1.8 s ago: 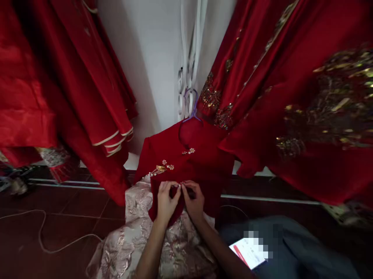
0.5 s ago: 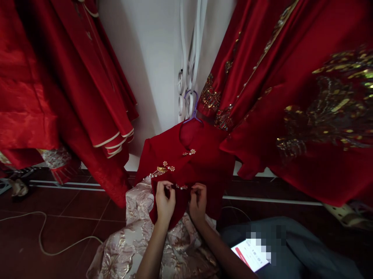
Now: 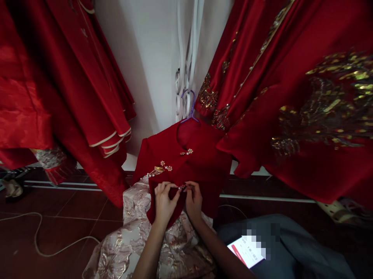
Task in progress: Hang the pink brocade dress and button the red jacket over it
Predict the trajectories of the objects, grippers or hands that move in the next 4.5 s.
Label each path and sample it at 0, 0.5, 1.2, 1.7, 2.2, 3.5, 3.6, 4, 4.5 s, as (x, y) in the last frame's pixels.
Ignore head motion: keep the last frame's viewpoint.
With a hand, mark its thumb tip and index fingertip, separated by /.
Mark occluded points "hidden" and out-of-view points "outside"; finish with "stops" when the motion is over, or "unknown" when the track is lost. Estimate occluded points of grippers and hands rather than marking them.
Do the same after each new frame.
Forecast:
red jacket: (184, 168) (184, 169) (184, 168) (187, 168) (191, 170) (175, 178) (171, 178) (159, 179) (141, 194)
pink brocade dress: (172, 246) (172, 246) (172, 246) (172, 246) (172, 246) (172, 246) (172, 246) (172, 246) (185, 215)
left hand: (179, 191)/(178, 189) (177, 189)/(177, 189) (168, 168)/(167, 167) (175, 163)/(170, 159) (190, 153)/(189, 150) (156, 146)/(158, 133) (152, 146)/(152, 133) (141, 145)/(144, 141) (136, 170)/(134, 157)
right hand: (189, 189)/(187, 184) (188, 191)/(185, 186) (183, 191)/(186, 185) (185, 192)/(189, 187) (186, 191)/(188, 187) (199, 139)/(217, 134) (204, 136)/(218, 132) (216, 142)/(229, 144) (231, 142)/(226, 142)

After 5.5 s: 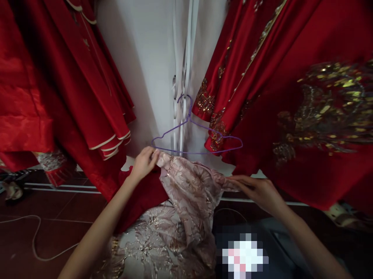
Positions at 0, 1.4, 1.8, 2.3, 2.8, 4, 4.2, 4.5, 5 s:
red jacket: (145, 198) (145, 198) (145, 198) (145, 198) (145, 198) (136, 187) (146, 181) (158, 184) (153, 183)
pink brocade dress: (178, 219) (179, 222) (179, 218) (180, 217) (180, 218) (179, 220) (180, 219) (183, 222) (178, 227)
left hand: (158, 155)/(158, 157) (191, 164)/(194, 166) (147, 156)/(148, 156) (146, 153)/(148, 152) (145, 157)/(146, 156) (144, 133)/(143, 139) (167, 123)/(167, 129) (172, 131)/(171, 135) (160, 134)/(163, 139)
right hand: (233, 185)/(227, 181) (225, 136)/(222, 134) (225, 133)/(225, 132) (225, 133)/(225, 132) (225, 133)/(225, 132) (220, 135)/(221, 135) (220, 139)/(221, 141) (209, 136)/(219, 146) (180, 157)/(175, 155)

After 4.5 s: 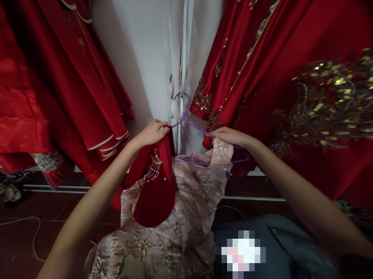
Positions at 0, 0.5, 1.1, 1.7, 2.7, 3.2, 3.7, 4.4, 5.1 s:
red jacket: (154, 182) (149, 181) (154, 178) (156, 175) (175, 148) (177, 154) (176, 156) stops
pink brocade dress: (180, 219) (165, 240) stops
left hand: (169, 130)/(168, 135) (157, 134)/(161, 138) (160, 135)/(161, 140) (167, 141)/(166, 140) (179, 164)/(181, 158) (177, 164)/(179, 161) (180, 166)/(182, 163) (181, 169)/(182, 162) (186, 179)/(193, 172)
right hand: (206, 135)/(215, 144) (178, 156)/(173, 154) (220, 129)/(215, 125) (203, 139)/(207, 140) (181, 164)/(182, 157) (185, 162)/(183, 158) (184, 163)/(182, 157) (185, 174)/(188, 153) (237, 157)/(234, 151)

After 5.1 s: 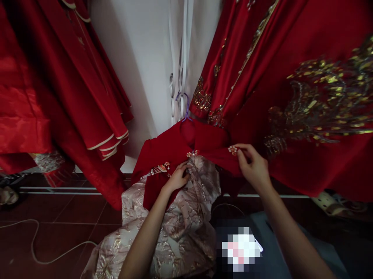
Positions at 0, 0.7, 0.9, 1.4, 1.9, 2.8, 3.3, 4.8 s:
red jacket: (178, 155) (184, 165) (182, 165) (184, 162) (182, 159) (181, 160) (182, 166) (180, 166)
left hand: (187, 176)/(193, 169) (178, 173)/(183, 167) (178, 174)/(175, 171) (156, 174)/(161, 169) (162, 171)/(162, 167) (162, 171)/(157, 164) (170, 184)/(168, 172) (169, 185)/(169, 180)
right hand: (236, 153)/(233, 148) (198, 172)/(192, 167) (189, 174)/(186, 171) (170, 174)/(173, 170) (169, 168)/(169, 166) (173, 167)/(171, 165) (185, 191)/(185, 188) (172, 182)/(174, 179)

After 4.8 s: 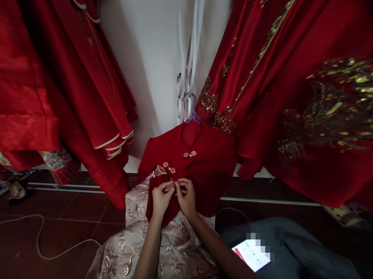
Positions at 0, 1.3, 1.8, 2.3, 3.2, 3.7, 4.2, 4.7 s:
left hand: (174, 188)/(174, 183) (172, 188)/(175, 186) (174, 187)/(172, 183) (175, 186)/(174, 185) (175, 186)/(173, 185) (179, 187)/(177, 186) (171, 170)/(172, 169) (187, 163)/(188, 162)
right hand: (178, 185)/(179, 181) (185, 185)/(185, 184) unknown

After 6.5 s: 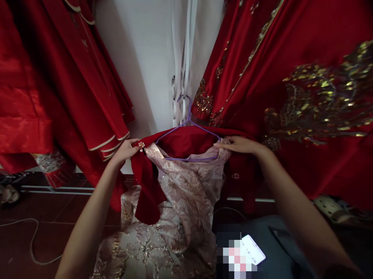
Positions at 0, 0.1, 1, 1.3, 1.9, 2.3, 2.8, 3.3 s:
red jacket: (149, 182) (143, 179) (140, 196) stops
left hand: (141, 147)/(144, 145) (139, 148)/(142, 149) (148, 147)/(145, 150) (150, 161)/(151, 161) (188, 173)/(191, 172) (188, 176)/(191, 175) (166, 153)/(166, 156) (146, 155)/(147, 154)
right hand: (216, 146)/(218, 146) (221, 148)/(219, 151) (226, 139)/(223, 137) (239, 152)/(236, 153) (250, 153)/(247, 151) (247, 146)/(245, 145) (222, 136)/(223, 132) (222, 135)/(223, 132)

